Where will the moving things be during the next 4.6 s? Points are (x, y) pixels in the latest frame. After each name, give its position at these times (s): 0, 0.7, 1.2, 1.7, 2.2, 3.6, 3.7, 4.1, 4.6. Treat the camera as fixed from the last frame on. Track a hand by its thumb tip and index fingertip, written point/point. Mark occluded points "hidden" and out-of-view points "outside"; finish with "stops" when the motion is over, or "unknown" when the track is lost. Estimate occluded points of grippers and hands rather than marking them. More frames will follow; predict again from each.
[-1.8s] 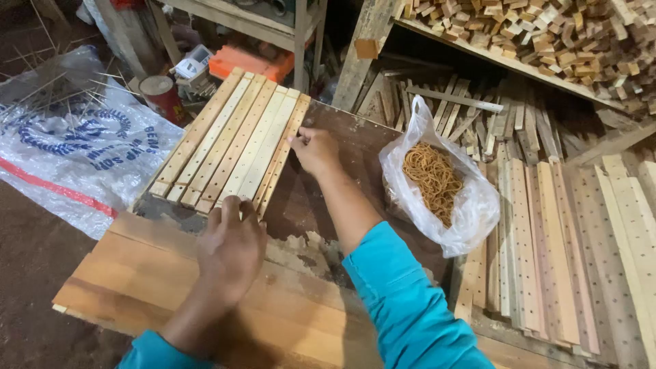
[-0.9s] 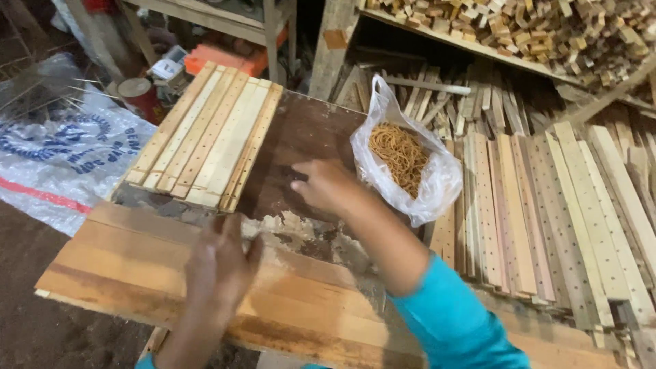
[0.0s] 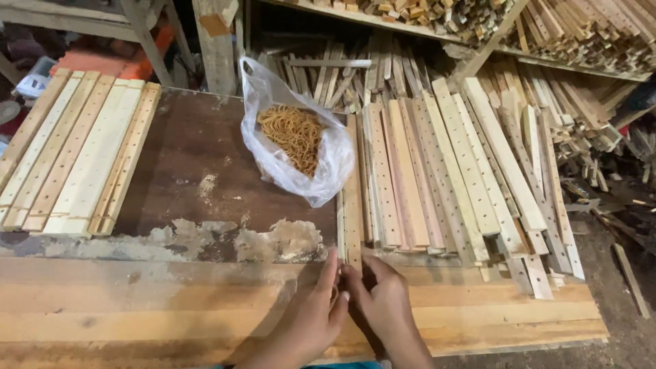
pair of pale drilled wooden slats: (352, 200) (297, 222) (304, 235) (305, 234) (312, 233) (256, 227) (261, 219) (266, 226) (269, 225)
pinkish wooden slat: (365, 184) (365, 184) (365, 219) (350, 205) stops
left hand: (349, 297)/(331, 245) (296, 255)/(311, 245) (301, 255)/(319, 248) (306, 262)/(306, 243) (310, 258)/(315, 242) (266, 256)/(279, 255) (273, 255)/(287, 248) (276, 249)/(287, 247) (278, 251)/(290, 247)
right hand: (351, 267)/(356, 255) (343, 294)/(365, 268) (368, 292)/(370, 277) (340, 264)/(353, 259) (363, 310)/(362, 288) (305, 337)/(316, 284) (307, 329)/(307, 283) (317, 342)/(309, 293) (305, 339)/(305, 290)

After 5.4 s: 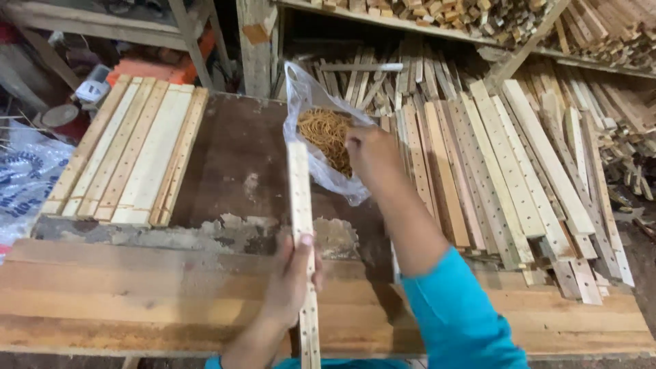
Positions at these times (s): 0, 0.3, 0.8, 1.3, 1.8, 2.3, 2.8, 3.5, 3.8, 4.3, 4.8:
pair of pale drilled wooden slats: (304, 251) (304, 252) (312, 256) (315, 257) (307, 260) (311, 264) (319, 262) (316, 244) (319, 241) (327, 260) (334, 268)
tan rubber band: hidden hidden (350, 131) (348, 133) (346, 136) (343, 138) (352, 159) (368, 179) (354, 160) (369, 191) (375, 202)
left hand: (305, 238)/(320, 240) (310, 246)/(318, 259) (304, 247)/(324, 249) (321, 247)/(322, 238) (314, 246)/(309, 251) (319, 252)/(315, 255) (328, 264)/(327, 241) (325, 254)/(307, 227) (329, 259)/(308, 229) (329, 287)/(319, 246) (333, 289)/(327, 255)
right hand: (352, 140)/(341, 146) (341, 137)/(337, 138) (352, 129)/(347, 116) (365, 126)/(362, 128) (334, 148)/(333, 146) (341, 142)/(341, 131) (361, 151)/(364, 156) (430, 157)/(418, 186) (380, 181)/(381, 161) (364, 176)/(365, 176) (382, 189)/(370, 181)

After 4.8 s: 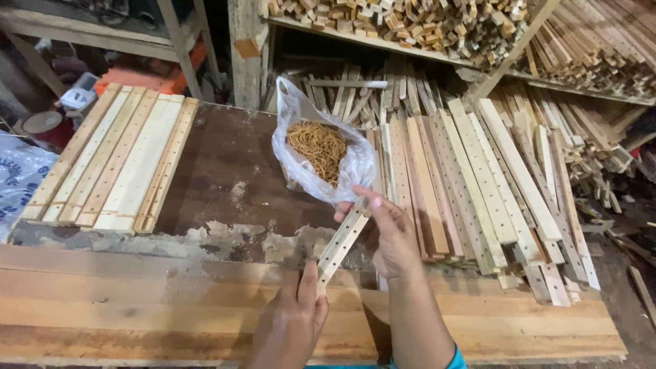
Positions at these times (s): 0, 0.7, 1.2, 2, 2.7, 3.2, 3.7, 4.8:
pair of pale drilled wooden slats: (322, 275) (289, 231) (280, 232) (300, 249) (302, 249) (291, 237) (297, 240) (297, 243)
tan rubber band: (362, 210) (394, 252) (307, 331) hidden hidden hidden hidden hidden
tan rubber band: hidden hidden hidden (327, 166) (324, 168) (311, 153) (302, 150) (317, 148)
left hand: (320, 297)/(315, 262) (303, 248)/(298, 214) (277, 209)/(284, 201) (309, 234)/(311, 243) (313, 239)/(320, 232) (294, 222)/(300, 227) (305, 226)/(307, 210) (308, 230)/(294, 201)
right hand: (369, 197)/(357, 190) (401, 254)/(394, 240) (306, 341)/(309, 306) (339, 163)/(334, 159) (317, 164)/(320, 160) (366, 138)/(361, 136) (304, 145)/(303, 134) (304, 155)/(302, 136)

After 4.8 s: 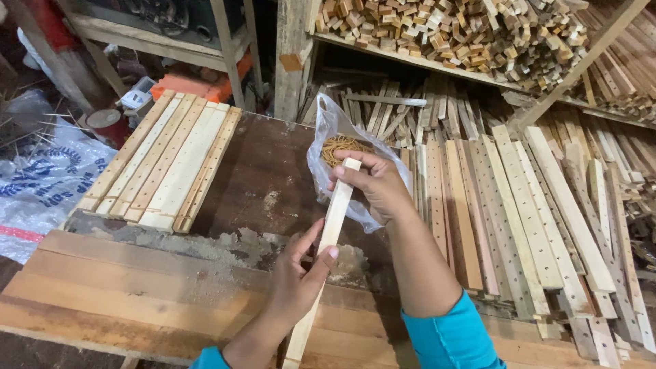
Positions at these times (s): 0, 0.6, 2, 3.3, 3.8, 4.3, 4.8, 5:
pair of pale drilled wooden slats: (322, 261) (285, 246) (217, 173) (219, 182) (214, 177) (213, 173) (201, 165) (208, 161)
left hand: (334, 249)/(321, 217) (291, 235)/(280, 206) (204, 239)/(184, 216) (180, 235)/(182, 227) (195, 234)/(189, 230) (198, 233)/(176, 227) (153, 158)/(132, 148) (157, 159)/(133, 141)
right hand: (336, 173)/(335, 154) (299, 158)/(305, 139) (233, 115)/(257, 113) (237, 116)/(242, 111) (223, 121)/(241, 118) (221, 121)/(247, 112) (140, 238)/(188, 179) (158, 226)/(195, 192)

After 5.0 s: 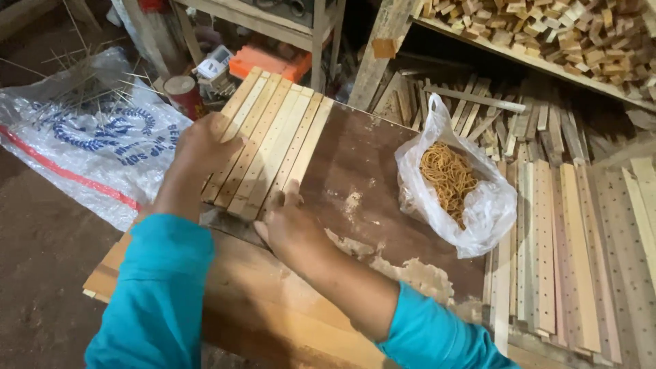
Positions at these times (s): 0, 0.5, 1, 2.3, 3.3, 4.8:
pair of cream drilled wooden slats: hidden outside outside (513, 303) (491, 267) (455, 272)
left hand: (247, 143)/(224, 120) (250, 131)/(217, 95) (574, 339)/(571, 302) (498, 316)/(507, 304) (484, 300)/(475, 264) (454, 302)/(462, 289)
right hand: (253, 221)/(287, 188) (287, 242)/(300, 187) outside outside outside outside/(445, 356)

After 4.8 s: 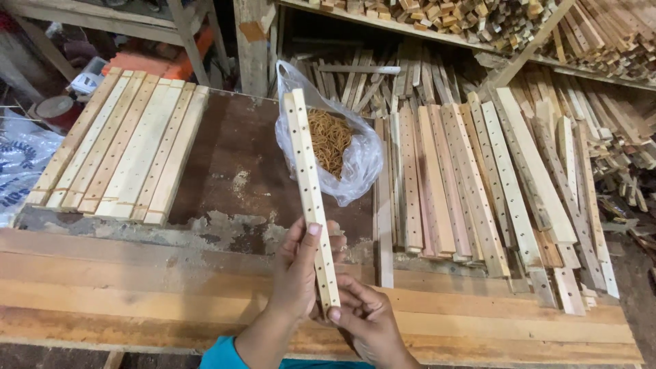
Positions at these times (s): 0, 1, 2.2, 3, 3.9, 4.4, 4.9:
pair of cream drilled wooden slats: (313, 203) (269, 211) (291, 242) (295, 250) (283, 246) (284, 249) (297, 250)
tan rubber band: hidden hidden hidden (329, 163) (313, 233) (323, 231) (317, 153)
left hand: (316, 228)/(329, 219) (278, 216)/(291, 204) (283, 229)/(309, 249) (300, 236)/(316, 258) (307, 237)/(310, 240) (312, 241)/(308, 239) (311, 243)/(315, 229)
right hand: (328, 313)/(327, 280) (310, 318)/(303, 293) (336, 140)/(326, 145) (330, 162)/(331, 161) (313, 235)/(317, 242) (340, 196)/(342, 209) (318, 161)/(323, 159)

